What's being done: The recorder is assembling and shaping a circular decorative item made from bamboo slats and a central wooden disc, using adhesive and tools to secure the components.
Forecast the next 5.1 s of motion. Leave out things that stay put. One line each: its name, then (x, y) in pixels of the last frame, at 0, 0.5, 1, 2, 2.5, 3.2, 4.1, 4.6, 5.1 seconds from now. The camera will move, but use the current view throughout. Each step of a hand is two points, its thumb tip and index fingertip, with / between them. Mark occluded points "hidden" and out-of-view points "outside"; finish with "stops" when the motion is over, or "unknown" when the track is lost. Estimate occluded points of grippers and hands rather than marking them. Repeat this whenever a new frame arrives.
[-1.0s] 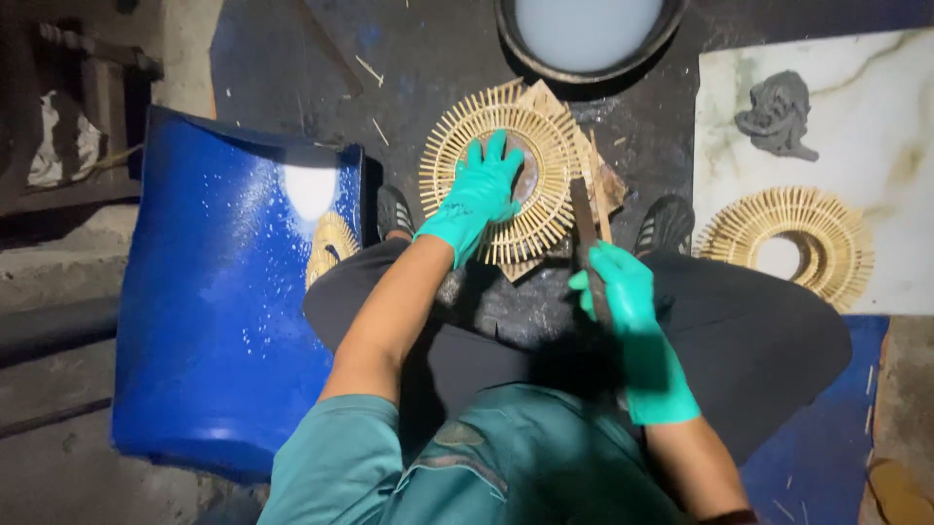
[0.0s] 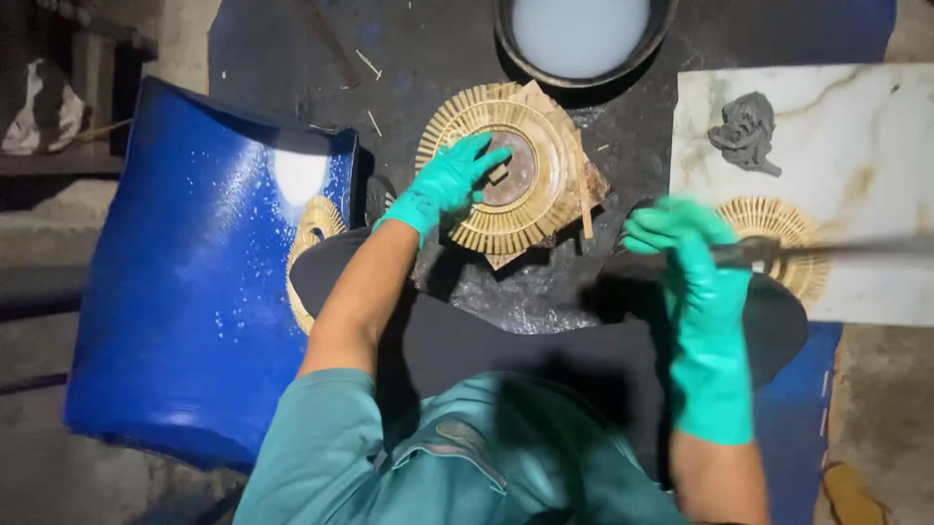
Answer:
bamboo sunburst ring frame: (499, 169) (505, 165) (500, 164) (525, 173) (512, 183) (506, 189) (526, 183) (519, 178) (533, 182)
long dark metal blade tool: (788, 251) (609, 267) (583, 244) (600, 231) (575, 238) stops
left hand: (479, 188)/(506, 148) (490, 205)/(485, 140) (499, 206)/(506, 142) (465, 176)/(464, 158) (472, 165)/(467, 151) (486, 161)/(485, 148) (517, 165)/(525, 147) (464, 175)/(474, 153) (492, 170)/(509, 139)
right hand: (680, 230)/(677, 201) (578, 248)/(565, 225) (580, 242)/(566, 218) (623, 193)/(635, 216) (618, 164)/(639, 169) (506, 152)/(532, 159) (517, 148)/(544, 148) (598, 80)/(618, 102) (548, 151)/(577, 162)

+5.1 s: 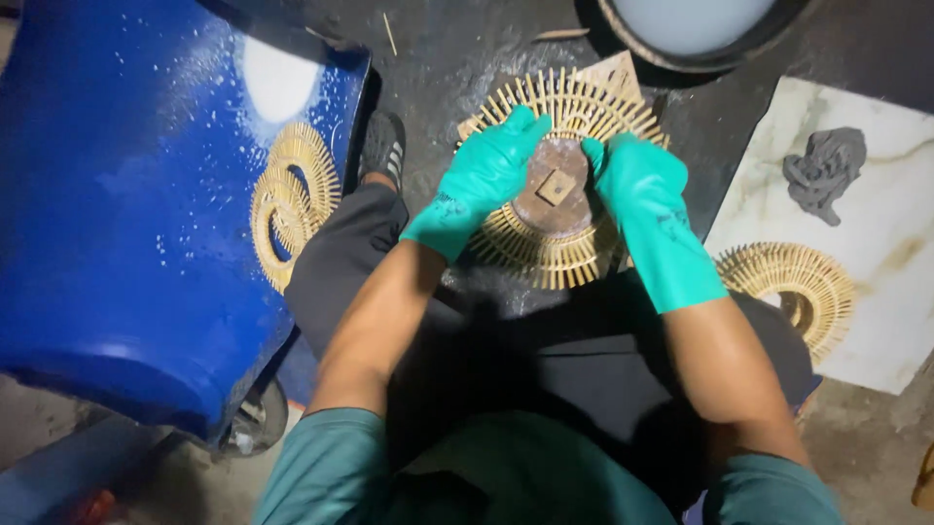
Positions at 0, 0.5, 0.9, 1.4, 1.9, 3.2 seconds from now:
bamboo sunburst ring frame: (562, 178) (570, 167) (564, 151) (564, 147) (549, 124) (526, 153)
left hand: (517, 152)/(546, 121) (497, 133)/(509, 110) (482, 156)/(493, 122) (518, 230)/(553, 204) (410, 117)/(402, 85) (535, 224)/(560, 126)
right hand: (588, 147)/(615, 166) (679, 114)/(697, 127) (725, 105)/(739, 126) (732, 85)/(744, 97) (657, 151)/(650, 142) (591, 171)/(620, 180)

